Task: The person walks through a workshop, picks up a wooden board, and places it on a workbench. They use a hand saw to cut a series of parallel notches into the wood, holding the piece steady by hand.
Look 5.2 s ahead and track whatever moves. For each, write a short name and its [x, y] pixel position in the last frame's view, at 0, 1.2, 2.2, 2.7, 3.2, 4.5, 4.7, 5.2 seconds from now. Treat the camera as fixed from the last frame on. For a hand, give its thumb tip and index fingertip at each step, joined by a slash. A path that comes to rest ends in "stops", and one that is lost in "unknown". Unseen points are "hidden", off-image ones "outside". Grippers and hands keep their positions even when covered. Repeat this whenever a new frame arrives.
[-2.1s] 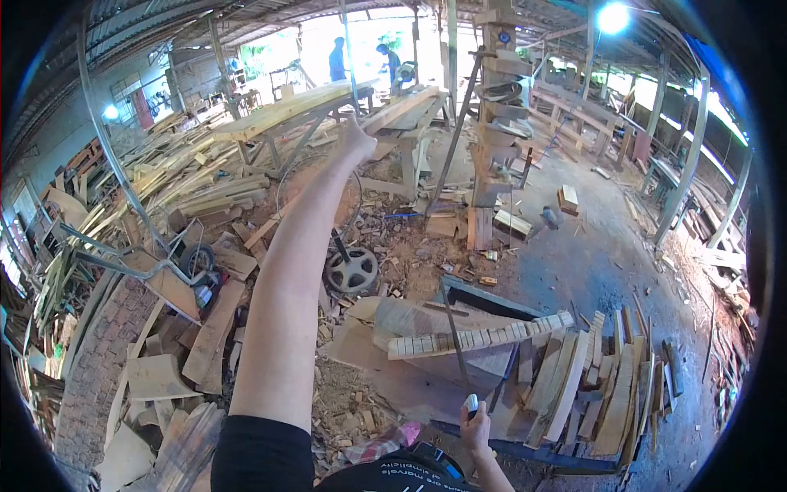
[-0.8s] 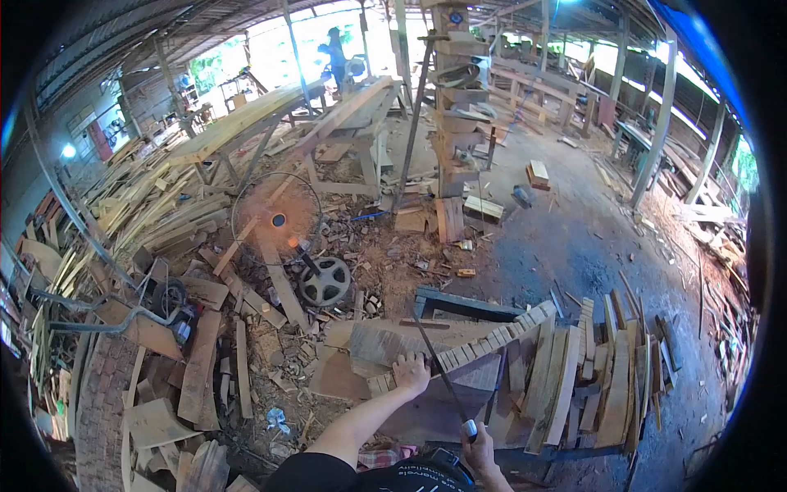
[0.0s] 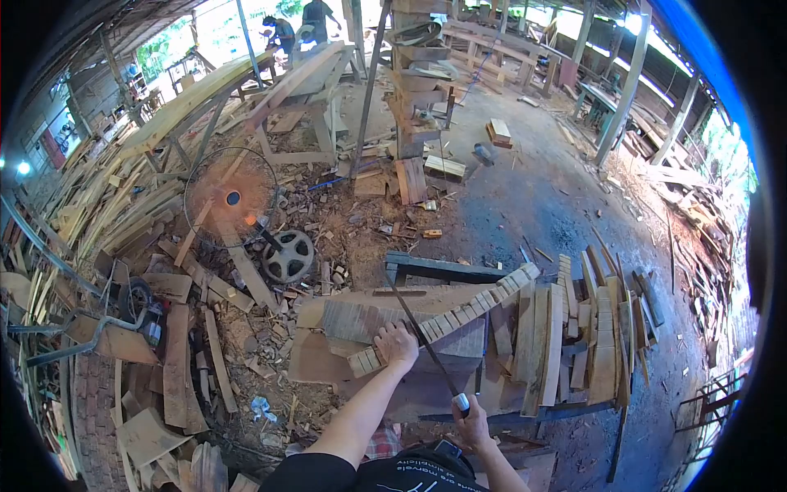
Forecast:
hand saw with pale handle: [427, 344] [432, 353] [422, 335] [418, 327] [417, 323] [439, 369] [428, 342] [423, 333]
right hand: [455, 406]/[462, 402] [451, 403]/[461, 405] [445, 391]/[456, 393] [439, 378]/[448, 380] [438, 382]/[446, 383] [460, 423]/[468, 422] [447, 392]/[455, 391] [443, 384]/[453, 385]

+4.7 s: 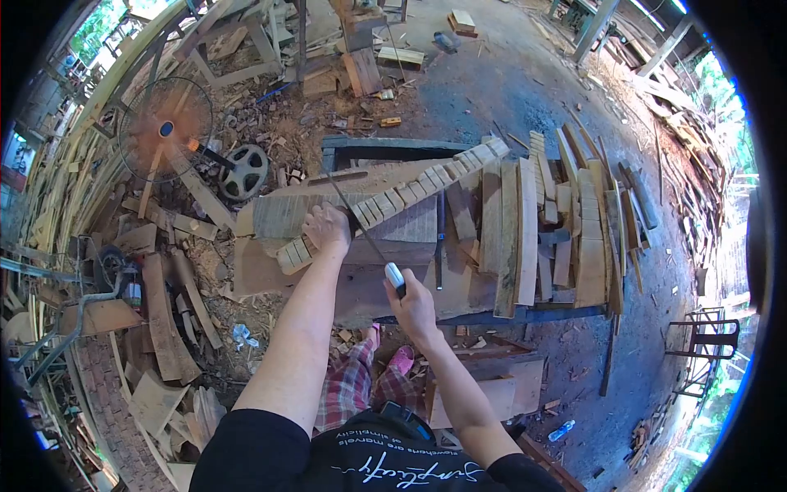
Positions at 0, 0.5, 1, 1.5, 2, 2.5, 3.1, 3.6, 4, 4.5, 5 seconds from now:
hand saw with pale handle: [360, 226] [353, 215] [354, 216] [354, 216] [361, 227] [376, 247] [374, 245] [356, 220] [349, 209] stops
right hand: [391, 287]/[403, 286] [386, 277]/[398, 278] [387, 277]/[398, 277] [388, 281]/[400, 282] [391, 286]/[404, 288] [411, 317]/[423, 319] [410, 317]/[424, 319] [396, 294]/[410, 292] [386, 279]/[399, 277] stops

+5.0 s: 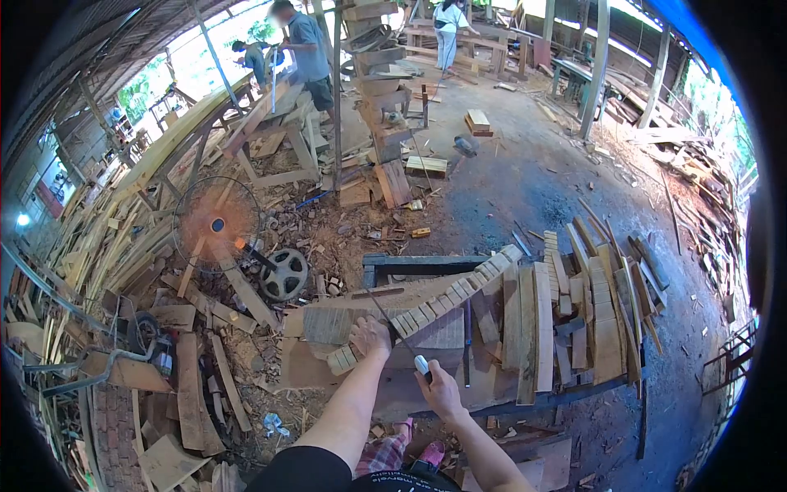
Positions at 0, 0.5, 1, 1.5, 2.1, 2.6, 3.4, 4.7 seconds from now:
hand saw with pale handle: [389, 320] [389, 323] [390, 323] [390, 324] [401, 341] [382, 260] [445, 361] [406, 347]
long curved notched wooden board: [429, 310] [429, 312] [429, 312] [431, 314] [430, 314] [433, 313] [412, 325] [413, 325]
left hand: [374, 323]/[370, 321] [375, 323]/[371, 322] [374, 322]/[371, 321] [375, 321]/[371, 320] [376, 322]/[372, 321] [378, 318]/[372, 319] [366, 333]/[359, 334] [374, 323]/[371, 324]
right hand: [420, 375]/[431, 374] [421, 379]/[434, 379] [418, 378]/[432, 375] [418, 382]/[429, 382] [425, 397]/[435, 395] [426, 349]/[439, 351] [480, 426]/[489, 422] [436, 405]/[445, 402]

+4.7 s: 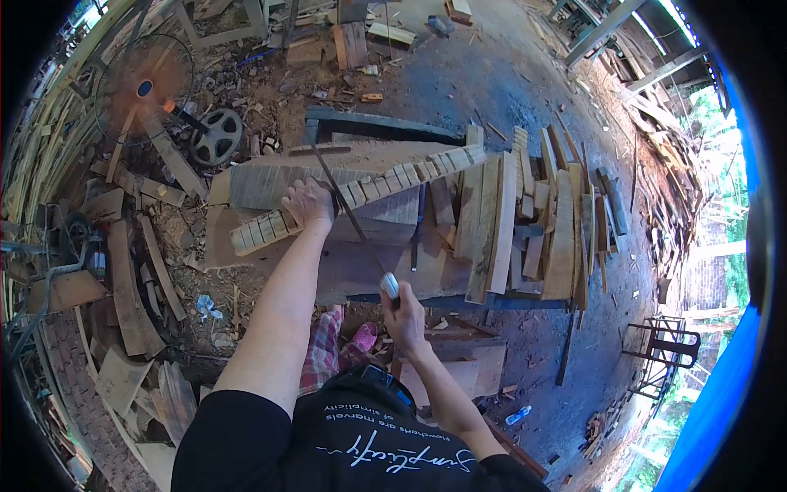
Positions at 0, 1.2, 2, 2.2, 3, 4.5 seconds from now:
hand saw with pale handle: [352, 218] [363, 243] [362, 236] [345, 211] [360, 234] [343, 205]
right hand: [384, 293]/[394, 291] [392, 319]/[403, 319] [394, 313]/[402, 310] [377, 291]/[386, 286] [393, 312]/[401, 309] [367, 273]/[380, 273]

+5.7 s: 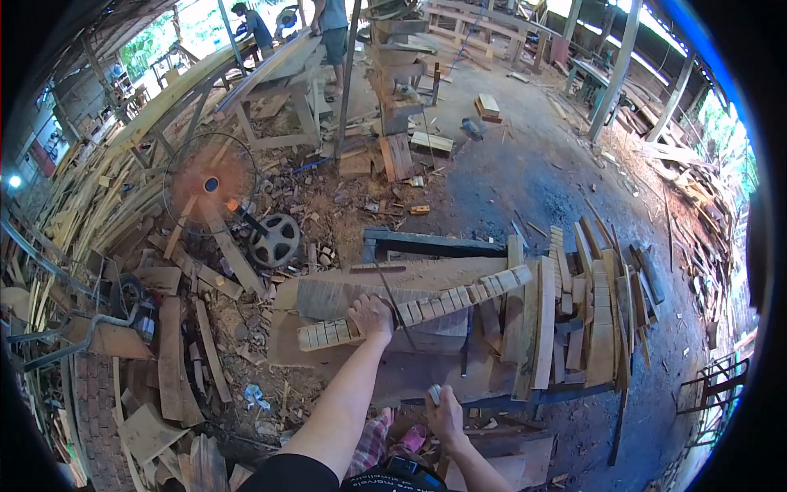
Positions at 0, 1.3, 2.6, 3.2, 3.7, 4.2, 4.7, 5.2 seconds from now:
hand saw with pale handle: [407, 332] [402, 317] [442, 331] [435, 331] [416, 338] [410, 329] [399, 307] [406, 317]
left hand: [375, 300]/[373, 301] [378, 298]/[373, 297] [395, 298]/[385, 300] [380, 292]/[377, 297] [382, 301]/[376, 302] [380, 300]/[375, 298] [380, 300]/[375, 296] [378, 292]/[374, 292]
right hand: [426, 395]/[437, 393] [421, 371]/[433, 370] [455, 401]/[465, 402] [455, 404]/[464, 404] [437, 405]/[448, 404] [428, 393]/[438, 392] [416, 367]/[427, 367] [427, 370]/[437, 369]

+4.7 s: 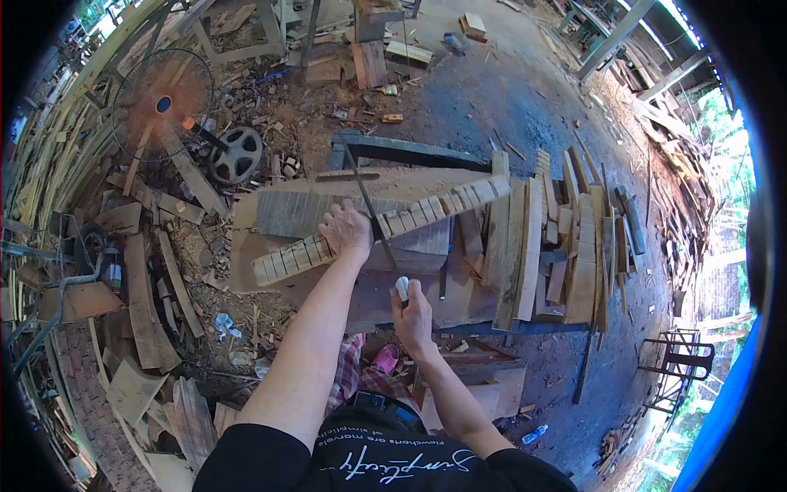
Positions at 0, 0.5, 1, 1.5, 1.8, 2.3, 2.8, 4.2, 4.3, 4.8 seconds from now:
hand saw with pale handle: [374, 219] [382, 231] [377, 213] [375, 215] [397, 274] [400, 275] [404, 294] [405, 232] [405, 234] [407, 253]
long curved notched wooden board: [382, 225] [381, 213] [380, 211] [380, 208] [381, 209] [378, 208] [379, 207] [391, 221] stops
left hand: [350, 211]/[345, 206] [349, 202]/[343, 202] [347, 201]/[342, 200] [345, 201]/[339, 202] [346, 202]/[340, 202] [344, 201]/[339, 204] [346, 200]/[340, 203] [376, 208]/[365, 204] stops
right hand: [393, 289]/[406, 289] [405, 294]/[417, 293] [404, 279]/[415, 277] [402, 278]/[413, 274] [427, 327]/[436, 326] [428, 340]/[437, 338] [435, 362]/[442, 356] [417, 314]/[428, 314] [419, 315]/[430, 315] [423, 328]/[432, 327]

